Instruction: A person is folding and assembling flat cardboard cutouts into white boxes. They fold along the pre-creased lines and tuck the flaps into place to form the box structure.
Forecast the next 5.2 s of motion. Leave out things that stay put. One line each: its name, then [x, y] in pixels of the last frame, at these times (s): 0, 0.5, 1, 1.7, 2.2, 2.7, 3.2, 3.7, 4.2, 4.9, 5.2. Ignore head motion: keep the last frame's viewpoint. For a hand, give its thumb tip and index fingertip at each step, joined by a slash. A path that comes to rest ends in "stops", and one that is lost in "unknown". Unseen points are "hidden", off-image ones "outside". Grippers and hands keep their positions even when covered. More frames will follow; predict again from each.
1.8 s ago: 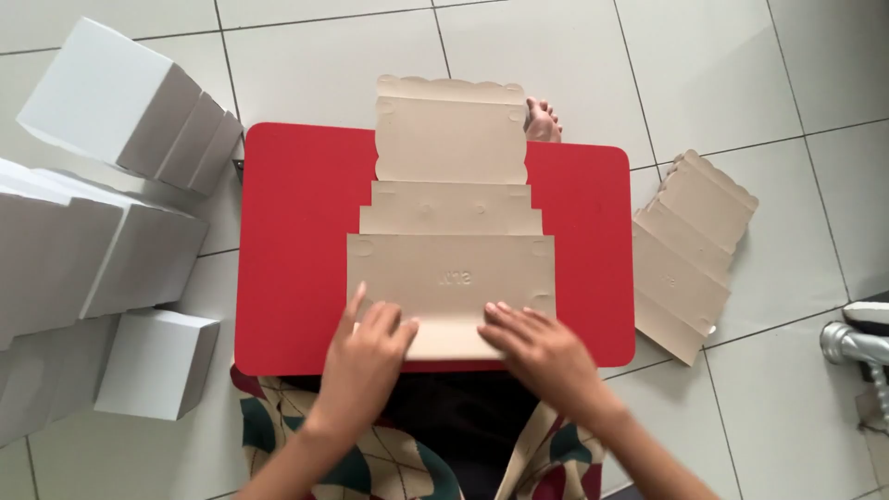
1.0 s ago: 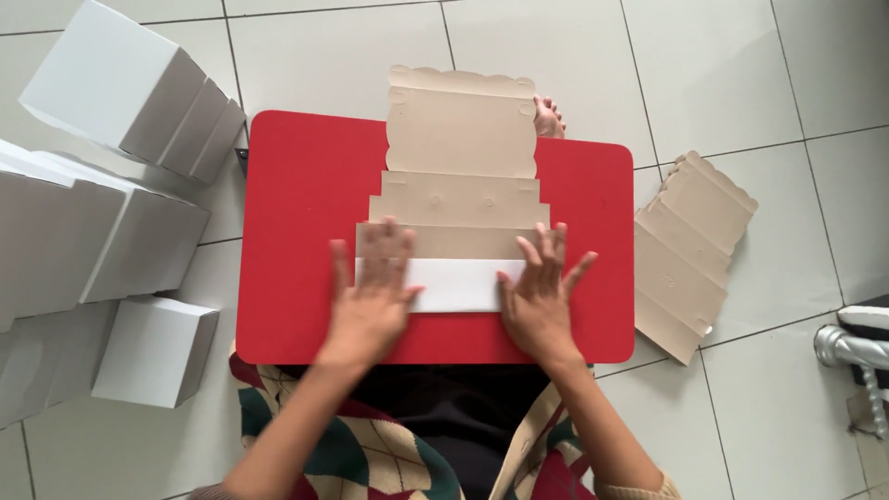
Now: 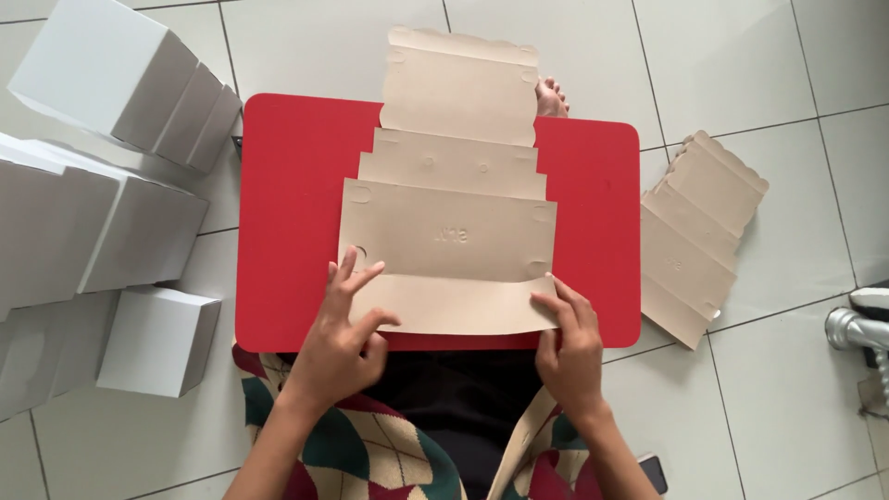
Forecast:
white and brown cardboard box cutout: [453, 189] [453, 183] [453, 174] [448, 186] [454, 185] [456, 178] [456, 181] [456, 179] [464, 187] [454, 206] [454, 225]
left hand: [371, 326]/[394, 324] [470, 358]/[460, 295] [367, 229]/[347, 187] [372, 230]/[331, 180] [369, 226]/[330, 178] [440, 211]/[431, 187] [458, 225]/[432, 181] [378, 191]/[347, 149] [395, 152]/[379, 122] [410, 166]/[396, 145] [454, 194]/[441, 202]
right hand: [557, 328]/[535, 296] [466, 360]/[500, 291] [557, 260]/[589, 222] [541, 225]/[547, 200] [557, 208]/[549, 202] [487, 209]/[492, 184] [481, 214]/[495, 166] [541, 212]/[560, 176] [533, 158]/[543, 150] [510, 162]/[526, 137] [471, 177]/[479, 150]

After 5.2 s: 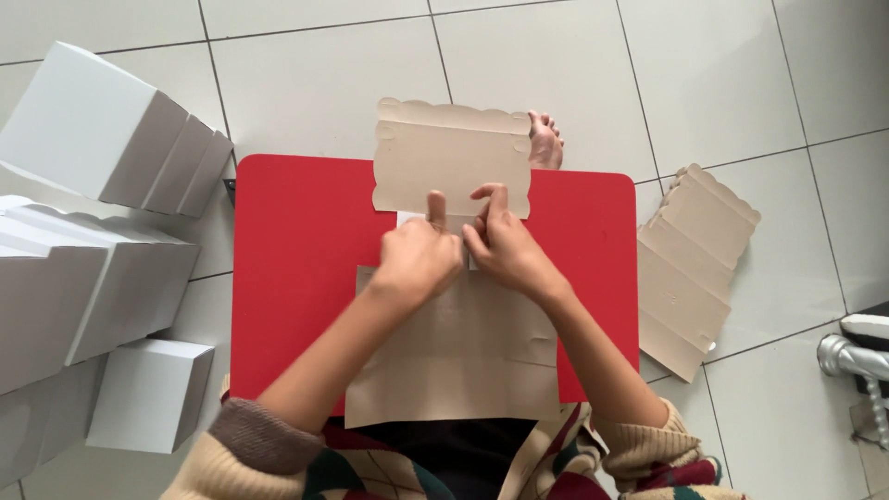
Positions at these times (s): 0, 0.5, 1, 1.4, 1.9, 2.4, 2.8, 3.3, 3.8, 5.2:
white and brown cardboard box cutout: [451, 281] [452, 268] [443, 277] [443, 239] [445, 198] [448, 194] [443, 200] [460, 289] [458, 287] [448, 321]
left hand: [451, 250]/[438, 254] [352, 234]/[402, 206] [334, 329]/[388, 296] [373, 281]/[365, 269] [461, 250]/[449, 204] [442, 244]/[439, 200] [387, 241]/[341, 195] [325, 264]/[335, 230] [425, 124]/[408, 95] [391, 186]/[390, 180]
right hand: [468, 231]/[476, 203] [546, 233]/[514, 218] [533, 303]/[498, 305] [532, 270]/[539, 257] [471, 232]/[466, 193] [470, 233]/[489, 187] [549, 173]/[554, 150] [669, 246]/[619, 234] [512, 142]/[523, 110] [512, 191]/[511, 182]

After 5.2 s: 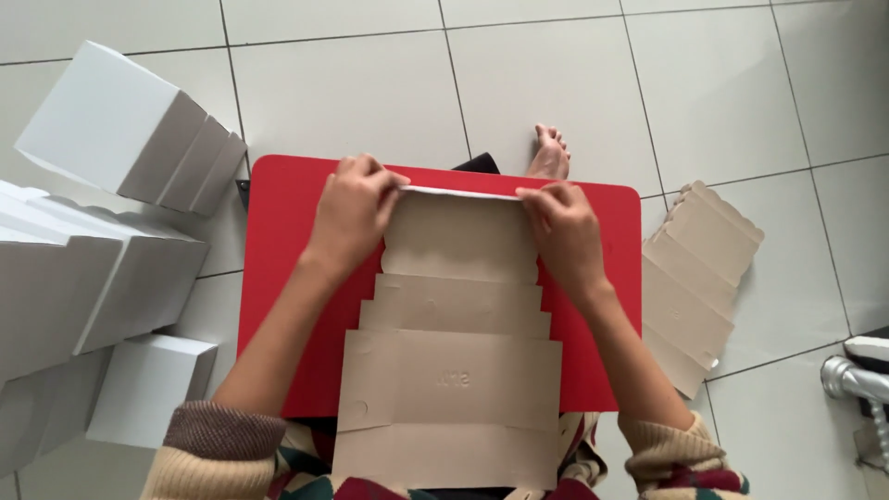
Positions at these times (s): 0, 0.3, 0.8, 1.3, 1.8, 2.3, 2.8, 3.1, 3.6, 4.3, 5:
white and brown cardboard box cutout: [453, 331] [453, 330] [451, 333] [450, 326] [456, 329] [458, 332] [456, 332] [456, 330] [457, 320] [455, 354] [454, 364]
left hand: [401, 195]/[401, 189] [400, 174]/[394, 149] [445, 171]/[433, 139] [391, 186]/[380, 149] [401, 221]/[378, 173] [418, 231]/[425, 194] [444, 234]/[447, 208] [392, 246]/[375, 195] [448, 170]/[428, 163] [398, 289]/[429, 279] [415, 320]/[454, 283]
right hand: [519, 204]/[518, 195] [522, 187]/[535, 168] [493, 163]/[499, 170] [536, 209]/[544, 184] [526, 231]/[538, 247] [512, 234]/[528, 214] [487, 237]/[501, 213] [542, 251]/[547, 219] [522, 193]/[530, 180] [529, 300]/[511, 278] [467, 333]/[460, 284]

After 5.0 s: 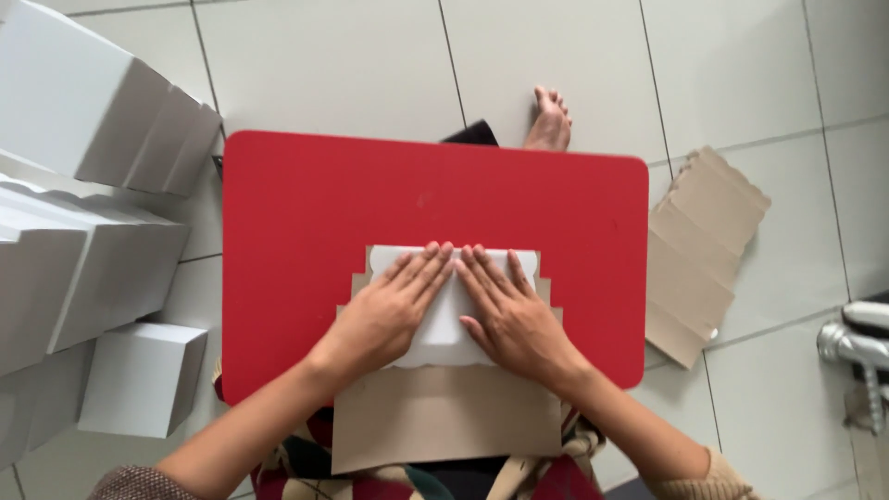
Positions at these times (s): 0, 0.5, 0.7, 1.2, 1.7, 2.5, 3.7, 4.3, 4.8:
white and brown cardboard box cutout: [450, 347] [452, 351] [450, 356] [454, 344] [460, 348] [397, 344] [423, 306] [409, 285] [404, 272]
left hand: [409, 304]/[449, 265] [427, 395]/[426, 273] [424, 378]/[450, 318] [445, 251]/[453, 223] [523, 297]/[505, 279] [506, 278]/[502, 268] [499, 271]/[504, 267] [501, 267]/[506, 258] [491, 252]/[503, 250]
right hand: [463, 316]/[455, 265] [502, 330]/[519, 259] [503, 380]/[481, 307] [538, 245]/[543, 213] [556, 223]/[563, 214] [533, 280]/[535, 268] [519, 273]/[523, 273] [514, 252]/[524, 261] [508, 246]/[516, 255]

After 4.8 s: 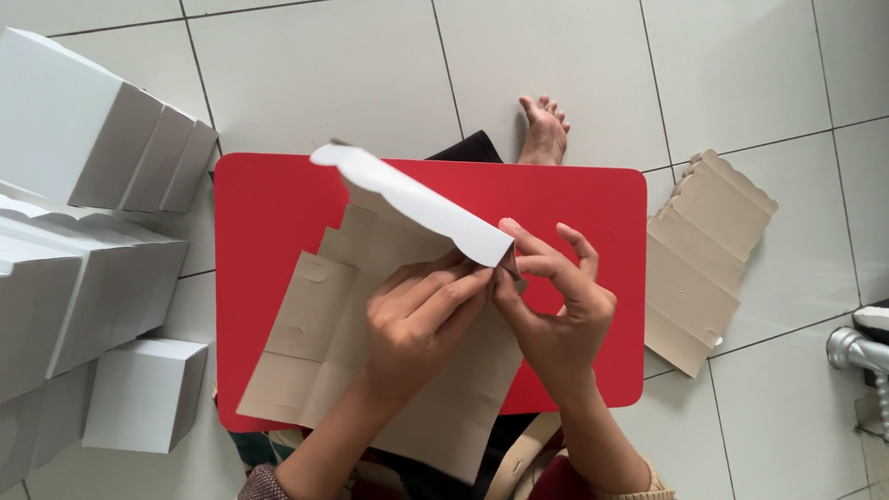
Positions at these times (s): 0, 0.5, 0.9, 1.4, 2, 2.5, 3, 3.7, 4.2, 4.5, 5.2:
white and brown cardboard box cutout: [392, 299] [382, 297] [373, 287] [365, 288] [389, 277] [405, 245] [420, 221] [382, 236] [380, 237] [397, 232] [455, 206]
left hand: [481, 277]/[492, 276] [483, 282]/[485, 277] [477, 280]/[493, 271] [487, 301]/[476, 284] [531, 311]/[461, 272] [504, 297]/[486, 267] [496, 267]/[501, 254] [475, 291]/[470, 266] [438, 273]/[445, 252] [481, 278]/[494, 246] [507, 360]/[518, 312]
right hand: [498, 269]/[507, 279] [492, 286]/[495, 283] [490, 282]/[504, 278] [480, 280]/[510, 277] [492, 240]/[516, 192] [533, 217]/[534, 179] [539, 203]/[587, 138] [481, 251]/[507, 198] [483, 253]/[492, 214] [529, 222]/[528, 188] [548, 217]/[535, 199]

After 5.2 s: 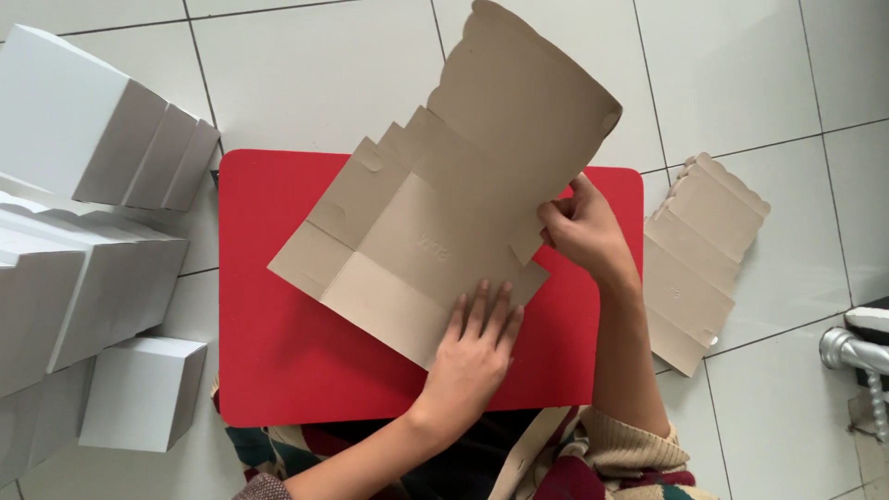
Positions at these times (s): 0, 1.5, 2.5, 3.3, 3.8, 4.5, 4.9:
white and brown cardboard box cutout: [458, 201] [404, 226] [395, 232] [379, 263] [364, 283] [444, 276] [437, 259]
left hand: [509, 355]/[519, 307] [509, 284]/[465, 255] [478, 282]/[442, 244] [484, 334]/[468, 303] [501, 383]/[486, 334] [494, 462]/[484, 328] [474, 361]/[449, 301]
right hand: [550, 212]/[538, 195] [488, 279]/[508, 226] [495, 296]/[494, 315] [480, 324]/[483, 331] [477, 327]/[484, 329] [482, 341]/[582, 280] [470, 367]/[551, 316]

